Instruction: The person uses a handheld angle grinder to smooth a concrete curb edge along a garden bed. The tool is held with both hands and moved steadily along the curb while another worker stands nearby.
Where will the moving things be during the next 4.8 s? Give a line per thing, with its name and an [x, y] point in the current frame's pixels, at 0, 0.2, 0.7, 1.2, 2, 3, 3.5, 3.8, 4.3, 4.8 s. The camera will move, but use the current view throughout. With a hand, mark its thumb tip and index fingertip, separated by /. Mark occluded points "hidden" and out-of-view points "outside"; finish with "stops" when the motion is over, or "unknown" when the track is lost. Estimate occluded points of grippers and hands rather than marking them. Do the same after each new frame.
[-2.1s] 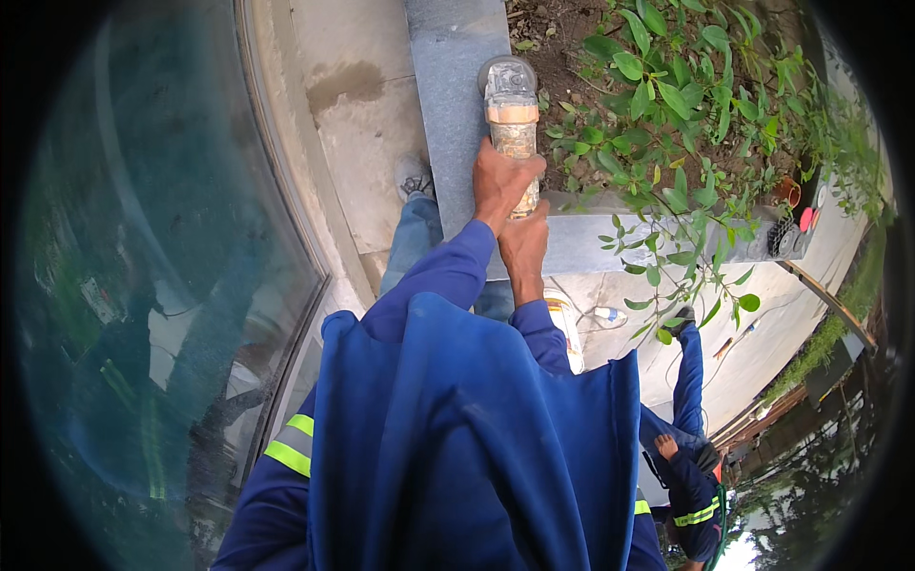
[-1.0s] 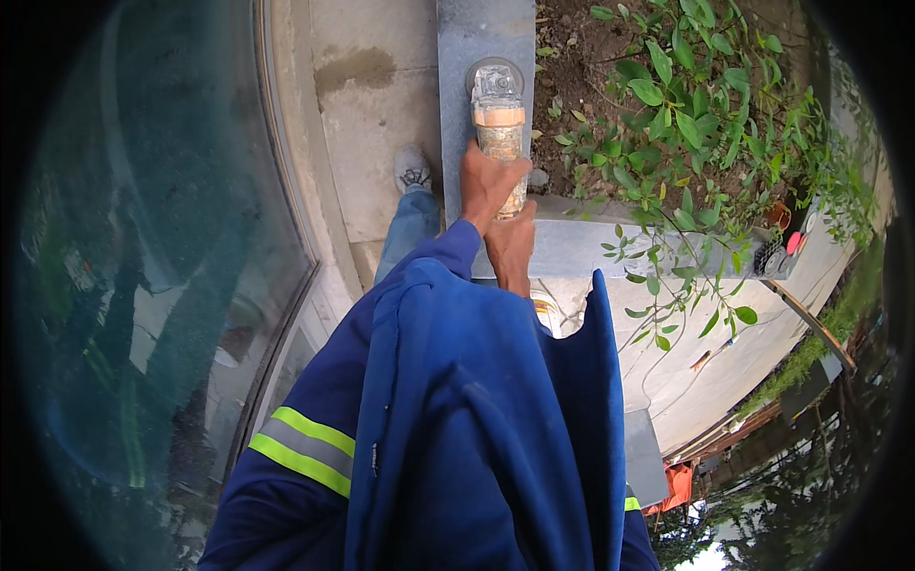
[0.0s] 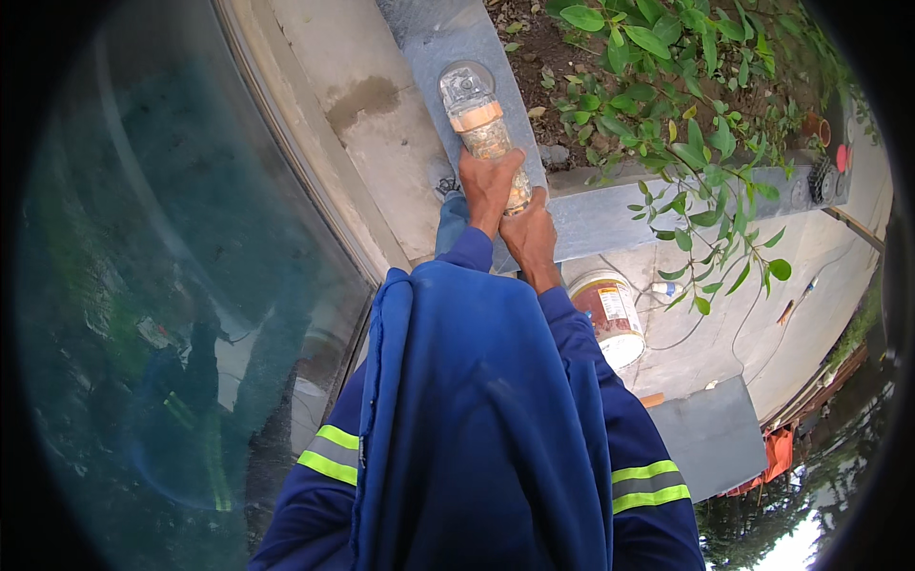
dusty orange angle grinder: [483, 133] [517, 162] [466, 147] [493, 109] [487, 106] [514, 127] [475, 161] [518, 150] [525, 177] [526, 198]
left hand: [518, 151]/[498, 141] [545, 184]/[521, 168] [504, 165]/[485, 155] [523, 131]/[501, 117] [515, 134]/[486, 123] [539, 155]/[506, 137] [500, 182]/[480, 169] [535, 178]/[509, 158] [542, 208]/[511, 187] [542, 229]/[514, 206]
right hand: [493, 206]/[530, 198] [513, 231]/[547, 228] [483, 220]/[518, 210] [484, 182]/[523, 183] [476, 183]/[514, 183] [491, 196]/[528, 198] [469, 232]/[507, 226] [496, 218]/[529, 217] [504, 242]/[534, 239] [506, 260]/[534, 257]

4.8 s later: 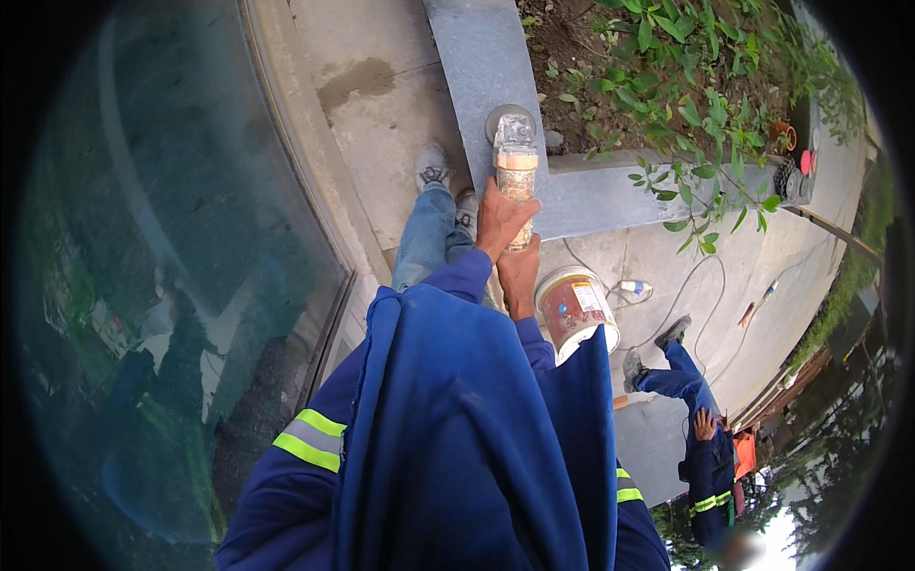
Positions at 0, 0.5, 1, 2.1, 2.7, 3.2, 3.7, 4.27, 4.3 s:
dusty orange angle grinder: [516, 176] [493, 144] [498, 106] [514, 81] [518, 117] [502, 136] [454, 87] [494, 153] [487, 153]
left hand: [535, 203]/[504, 184] [520, 170]/[494, 152] [523, 133]/[500, 118] [537, 108]/[507, 93] [537, 143]/[506, 127] [526, 161]/[506, 139] [486, 110]/[467, 99] [521, 181]/[503, 164] [515, 180]/[497, 165]
right hand: [496, 236]/[520, 235] [479, 210]/[511, 210] [479, 175]/[514, 179] [486, 147]/[519, 153] [495, 180]/[524, 183] [479, 198]/[508, 207] [450, 162]/[477, 162] [482, 220]/[512, 222] [479, 220]/[509, 221]

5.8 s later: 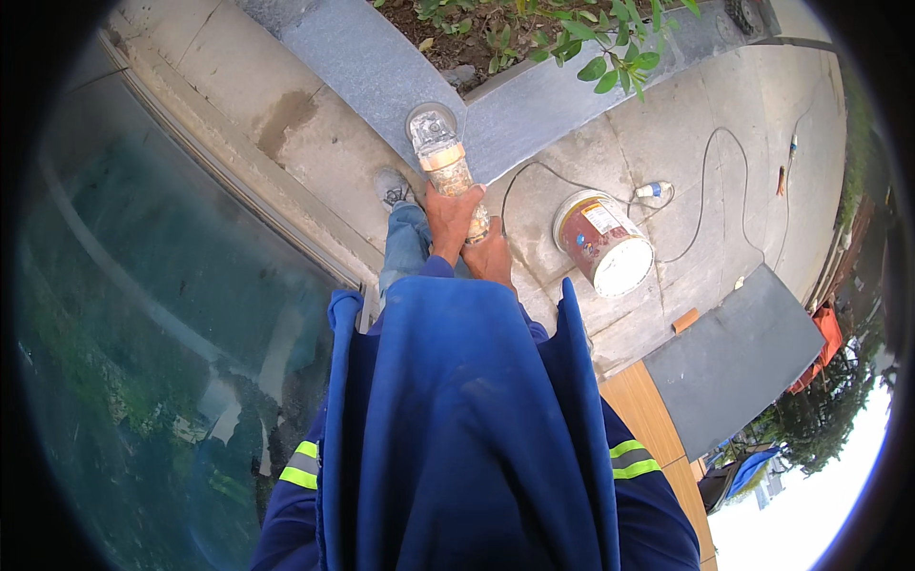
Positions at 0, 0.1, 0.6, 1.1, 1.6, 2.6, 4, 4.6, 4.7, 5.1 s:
dusty orange angle grinder: [448, 170] [468, 163] [441, 169] [438, 146] [464, 142] [442, 146] [476, 171] [454, 187] [467, 206] [504, 179]
left hand: [480, 186]/[455, 174] [496, 180]/[468, 167] [471, 185]/[440, 174] [466, 165]/[433, 157] [493, 164]/[460, 161] [468, 161]/[438, 154] [509, 191]/[481, 174] [491, 204]/[468, 191] [501, 218]/[478, 205] [531, 200]/[504, 185]
right hand: [455, 234]/[488, 226] [466, 226]/[497, 222] [450, 231]/[480, 219] [455, 215]/[482, 201] [476, 214]/[505, 197] [472, 217]/[500, 201] [476, 234]/[506, 226] [472, 252]/[499, 246] [480, 264]/[504, 259] [500, 239]/[524, 235]

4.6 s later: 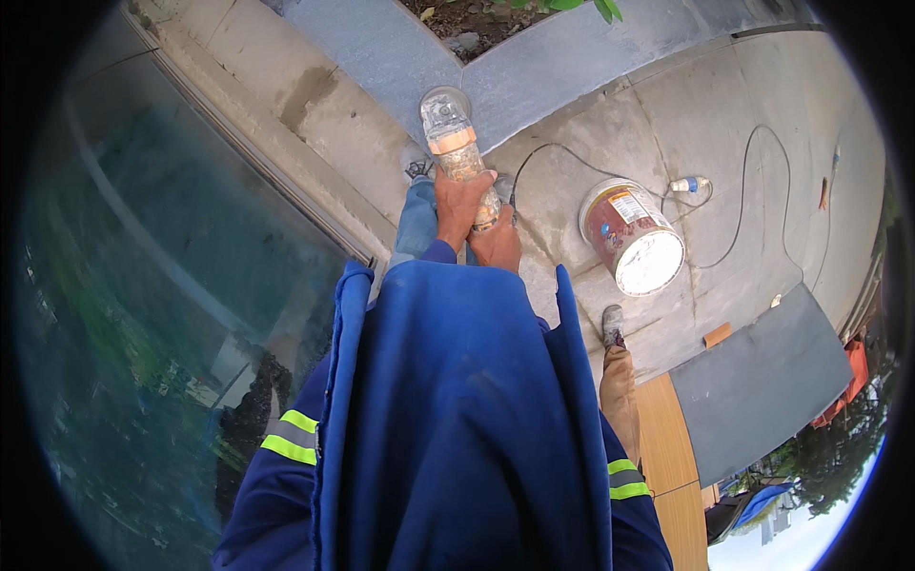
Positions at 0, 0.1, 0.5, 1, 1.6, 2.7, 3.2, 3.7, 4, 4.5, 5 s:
dusty orange angle grinder: [457, 156] [473, 177] [513, 150] [519, 149] [512, 158] [511, 182] [561, 152] [493, 169] [583, 125] [506, 158] [582, 113]
left hand: [493, 173]/[472, 161] [506, 190]/[484, 177] [539, 172]/[512, 156] [548, 173]/[518, 156] [541, 179]/[514, 164] [538, 203]/[510, 187] [587, 174]/[557, 158] [530, 184]/[509, 171] [610, 152]/[579, 133] [548, 164]/[517, 154] [610, 134]/[577, 119]
right hand: [476, 226]/[508, 223] [486, 240]/[514, 238] [508, 214]/[536, 213] [511, 214]/[541, 212] [510, 224]/[540, 220] [510, 244]/[540, 237] [552, 216]/[579, 211] [509, 231]/[537, 222] [567, 187]/[595, 189] [534, 217]/[562, 205] [580, 178]/[607, 179]

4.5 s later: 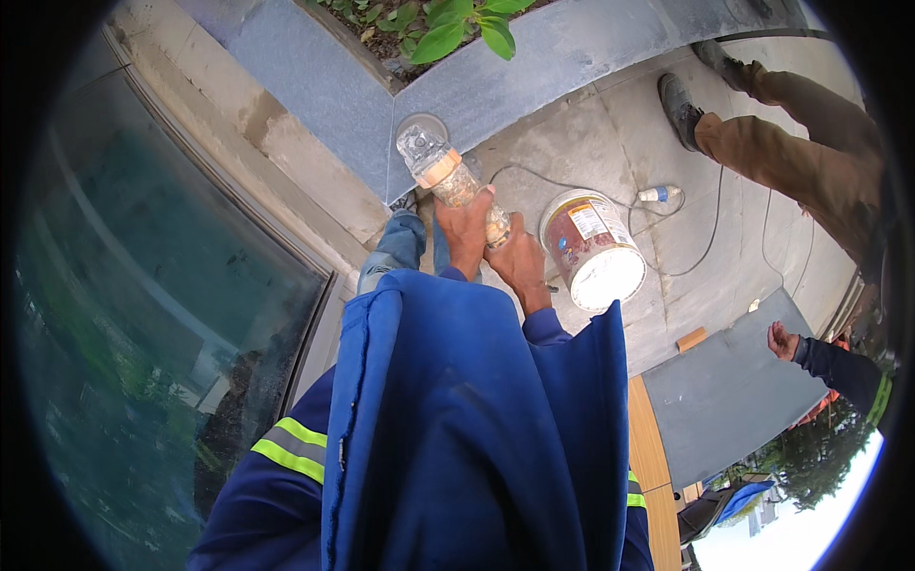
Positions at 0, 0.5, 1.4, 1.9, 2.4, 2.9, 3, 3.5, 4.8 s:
dusty orange angle grinder: [449, 181] [529, 130] [468, 156] [476, 127] [450, 141] [506, 129] [497, 118] [507, 162] [470, 176]
left hand: [489, 188]/[460, 176] [557, 153]/[524, 137] [508, 173]/[479, 158] [515, 146]/[489, 132] [487, 158]/[464, 147] [533, 154]/[500, 136] [527, 142]/[497, 125] [529, 188]/[498, 168] unknown
right hand: [478, 240]/[510, 226] [525, 200]/[556, 198] [484, 226]/[516, 217] [480, 201]/[514, 195] [466, 212]/[500, 201] [493, 200]/[526, 198] [489, 192]/[525, 188] [486, 228]/[515, 228] [458, 243]/[489, 240]

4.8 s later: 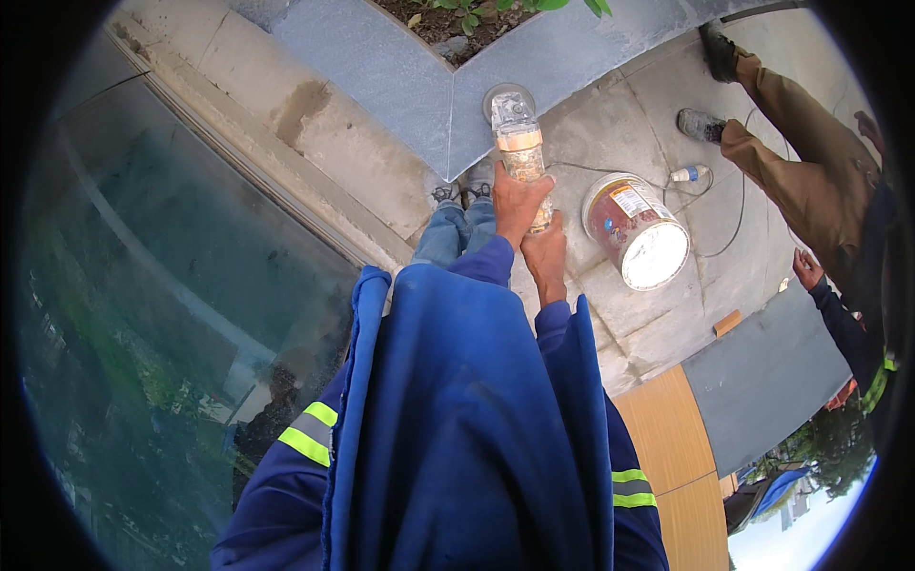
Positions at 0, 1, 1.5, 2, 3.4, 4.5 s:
dusty orange angle grinder: [522, 156] [415, 106] [360, 54] [391, 76] [432, 113] [473, 163]
right hand: [515, 222]/[543, 219] [440, 169]/[474, 151] [383, 107]/[418, 89] [407, 129]/[442, 111] [461, 176]/[492, 157] unknown

